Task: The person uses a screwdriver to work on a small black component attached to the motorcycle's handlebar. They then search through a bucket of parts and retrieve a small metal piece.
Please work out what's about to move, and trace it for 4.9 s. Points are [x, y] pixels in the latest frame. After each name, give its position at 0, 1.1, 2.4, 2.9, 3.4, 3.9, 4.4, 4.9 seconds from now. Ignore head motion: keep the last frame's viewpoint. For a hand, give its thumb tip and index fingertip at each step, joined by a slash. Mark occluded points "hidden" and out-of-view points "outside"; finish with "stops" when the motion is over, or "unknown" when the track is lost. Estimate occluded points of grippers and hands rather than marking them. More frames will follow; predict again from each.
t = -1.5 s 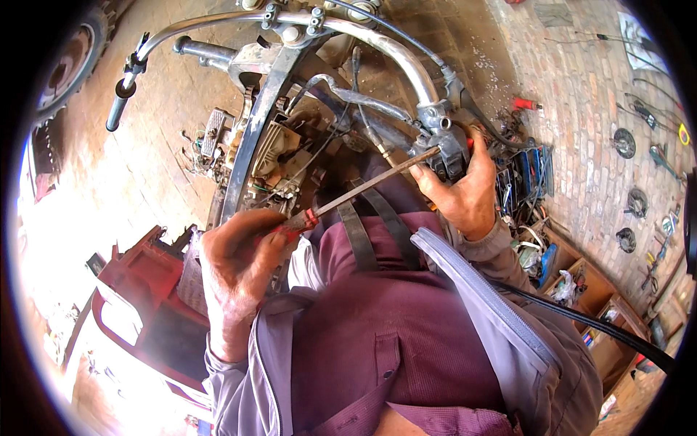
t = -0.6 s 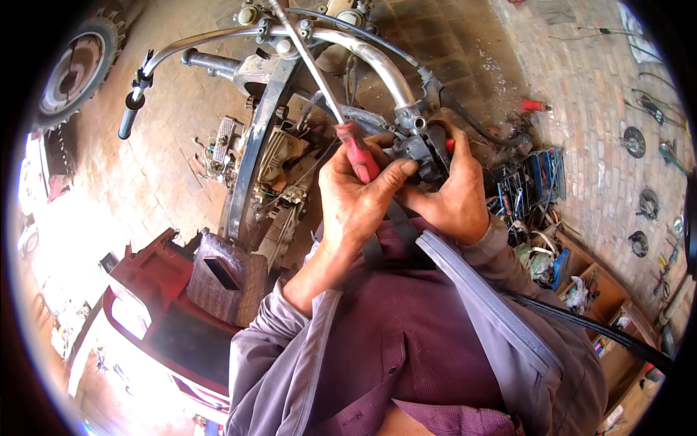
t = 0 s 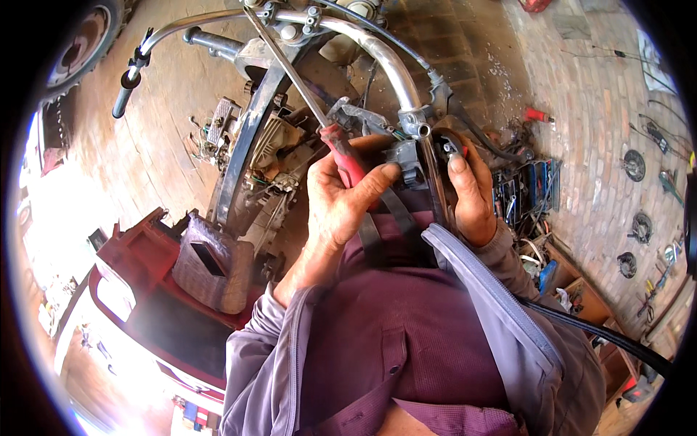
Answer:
red-handled screwdriver: [314, 107] [324, 109] [357, 94] [358, 95] [431, 135] [389, 112] [389, 112] [381, 111]
black switch housing with red button and wires: [427, 159] [421, 163] [428, 178] stops
left hand: [398, 169]/[383, 143] [382, 170]/[385, 144] [393, 180]/[388, 173] [392, 183]/[387, 176] [386, 190]/[378, 184] [384, 185]/[380, 183] [381, 186]/[376, 181] [383, 183]/[381, 179]
right hand: [455, 155]/[433, 134] [460, 157]/[435, 135] [432, 181]/[446, 137] [431, 184]/[444, 138] [426, 183]/[434, 149] [426, 185]/[433, 152] [426, 185]/[432, 153] [428, 184]/[438, 145]

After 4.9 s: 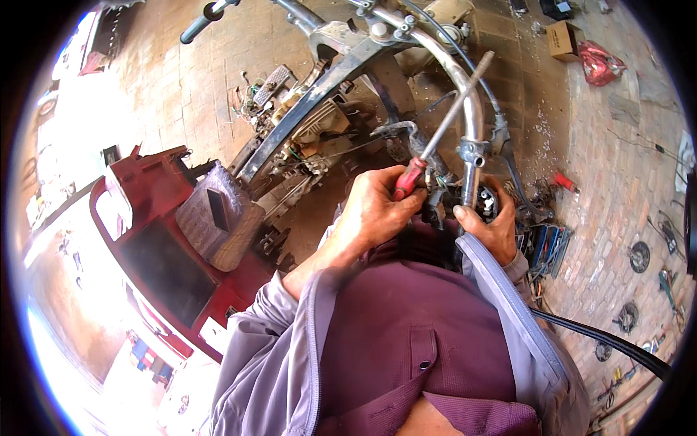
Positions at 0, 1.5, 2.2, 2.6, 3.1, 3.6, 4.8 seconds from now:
red-handled screwdriver: [439, 131] [460, 171] [392, 118] [395, 119] [393, 157] [350, 165] [422, 210]
black switch housing with red button and wires: [462, 205] [462, 211] [456, 204] [451, 208] [431, 234] [406, 247] [391, 234]
left hand: [419, 195]/[418, 190] [422, 221]/[422, 208] [418, 190]/[420, 182] [425, 193]/[428, 183] [399, 227]/[404, 218] [367, 235]/[373, 227] [365, 232]/[363, 215]
right hand: [458, 209]/[477, 178] [461, 211]/[464, 186] [459, 206]/[465, 187] [479, 190]/[467, 181] [449, 218]/[441, 212] [407, 252]/[423, 223] [380, 243]/[379, 220]

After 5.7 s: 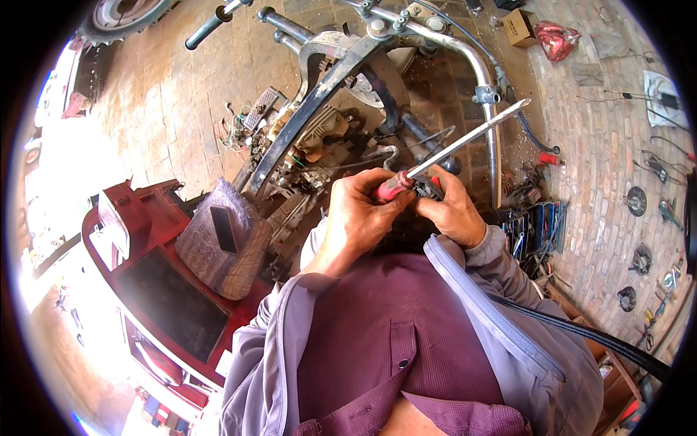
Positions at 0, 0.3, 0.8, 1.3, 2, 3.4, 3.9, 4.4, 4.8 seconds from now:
red-handled screwdriver: [446, 152] [446, 150] [450, 156] [450, 156] [468, 199] [463, 235] [345, 121] [352, 112] [337, 117]
black switch housing with red button and wires: [425, 190] [427, 190] [426, 192] [425, 193] [420, 192] [427, 207] [456, 220] [495, 182] [495, 141]
left hand: [410, 197]/[403, 185] [410, 196]/[403, 186] [413, 197]/[405, 184] [411, 195]/[403, 183] [404, 209]/[408, 192] [407, 226]/[415, 212] [385, 182]/[373, 174] [391, 174]/[380, 168] [382, 174]/[371, 167]
right hand: [416, 202]/[408, 179] [416, 202]/[409, 180] [418, 205]/[410, 181] [406, 217]/[408, 181] [400, 217]/[406, 191] [406, 214]/[414, 197] [455, 221]/[460, 207] [495, 182]/[501, 170] [497, 141]/[504, 127]

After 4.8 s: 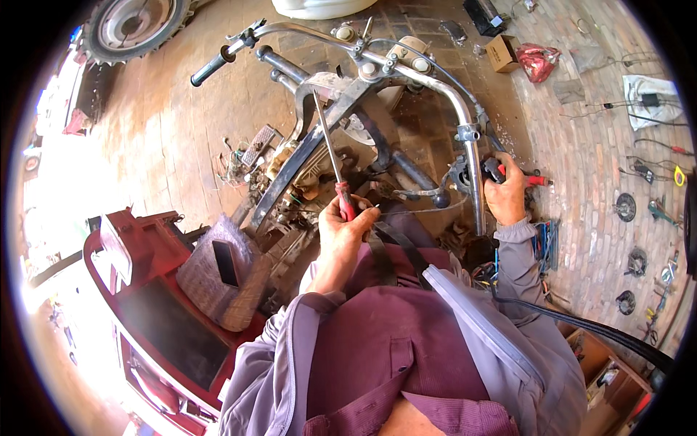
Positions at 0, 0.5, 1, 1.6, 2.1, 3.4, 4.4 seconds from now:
red-handled screwdriver: [333, 158] [332, 159] [331, 161] [328, 168] [334, 193] [307, 241] [284, 239]
black switch housing with red button and wires: [479, 172] [474, 166] [470, 164] [466, 164] [466, 165] [424, 131] [418, 150]
small metal screw: [376, 206] [376, 205] [372, 207] [367, 215] [368, 236] [355, 256] [326, 255]
left hand: [376, 210]/[365, 205] [373, 208]/[363, 204] [369, 210]/[359, 206] [364, 217]/[354, 214] [366, 237]/[357, 235] [353, 257]/[347, 261] [324, 257]/[317, 261]
right hand: [482, 172]/[487, 158] [473, 164]/[487, 157] [475, 170]/[494, 149] [466, 174]/[492, 149] [461, 176]/[490, 154] [425, 133]/[423, 131] [412, 165]/[418, 168]

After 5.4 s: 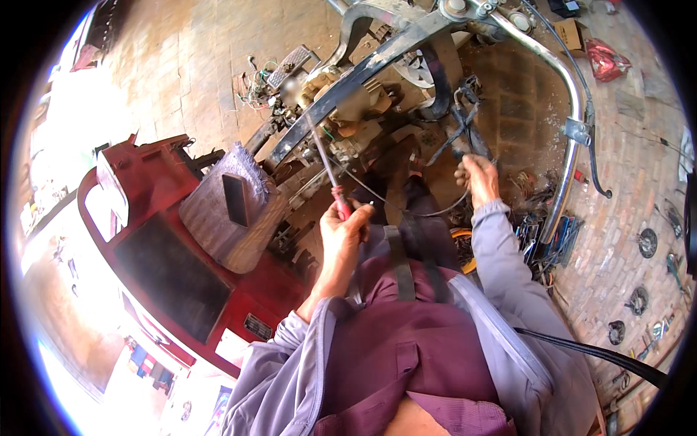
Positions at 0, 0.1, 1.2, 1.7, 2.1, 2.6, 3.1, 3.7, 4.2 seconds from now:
red-handled screwdriver: [330, 172] [351, 177] [459, 261] [450, 256] [465, 277] [483, 299] [478, 314] [490, 328] [463, 337]
small metal screw: [371, 204] [387, 214] [454, 295] [438, 298] [453, 304] hidden hidden hidden hidden
left hand: [368, 207]/[359, 212] [384, 216]/[374, 220] [454, 299]/[444, 297] [439, 297]/[435, 291] [442, 302]/[436, 300] [456, 320]/[450, 315] [458, 329]/[458, 316] [473, 327]/[479, 313] [527, 403]/[527, 408]
right hand: [464, 157]/[461, 159] [438, 189]/[434, 189] [457, 296]/[455, 291] [441, 301]/[439, 298] [458, 308]/[455, 306] [468, 313]/[463, 310] [474, 325]/[471, 319] [493, 329]/[489, 322] [468, 329]/[465, 322]

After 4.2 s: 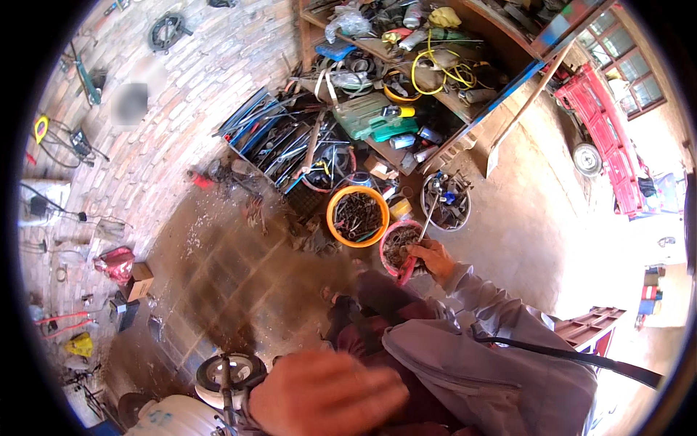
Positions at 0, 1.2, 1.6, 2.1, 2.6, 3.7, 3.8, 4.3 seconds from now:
red-handled screwdriver: [421, 237] [403, 235] [373, 265] [389, 275] [408, 290] [425, 287] [410, 292] [391, 314]
left hand: [388, 392]/[400, 376] [307, 222]/[329, 197] [203, 182]/[222, 147] outside outside [460, 91]/[478, 59] [459, 110]/[479, 81] [326, 256]/[329, 250]
right hand: [408, 246]/[404, 253] [393, 230]/[387, 235] [366, 258]/[357, 262] [383, 269]/[373, 274] [403, 286]/[390, 291] [418, 281]/[408, 286] [408, 289]/[396, 292] [385, 307]/[379, 308]

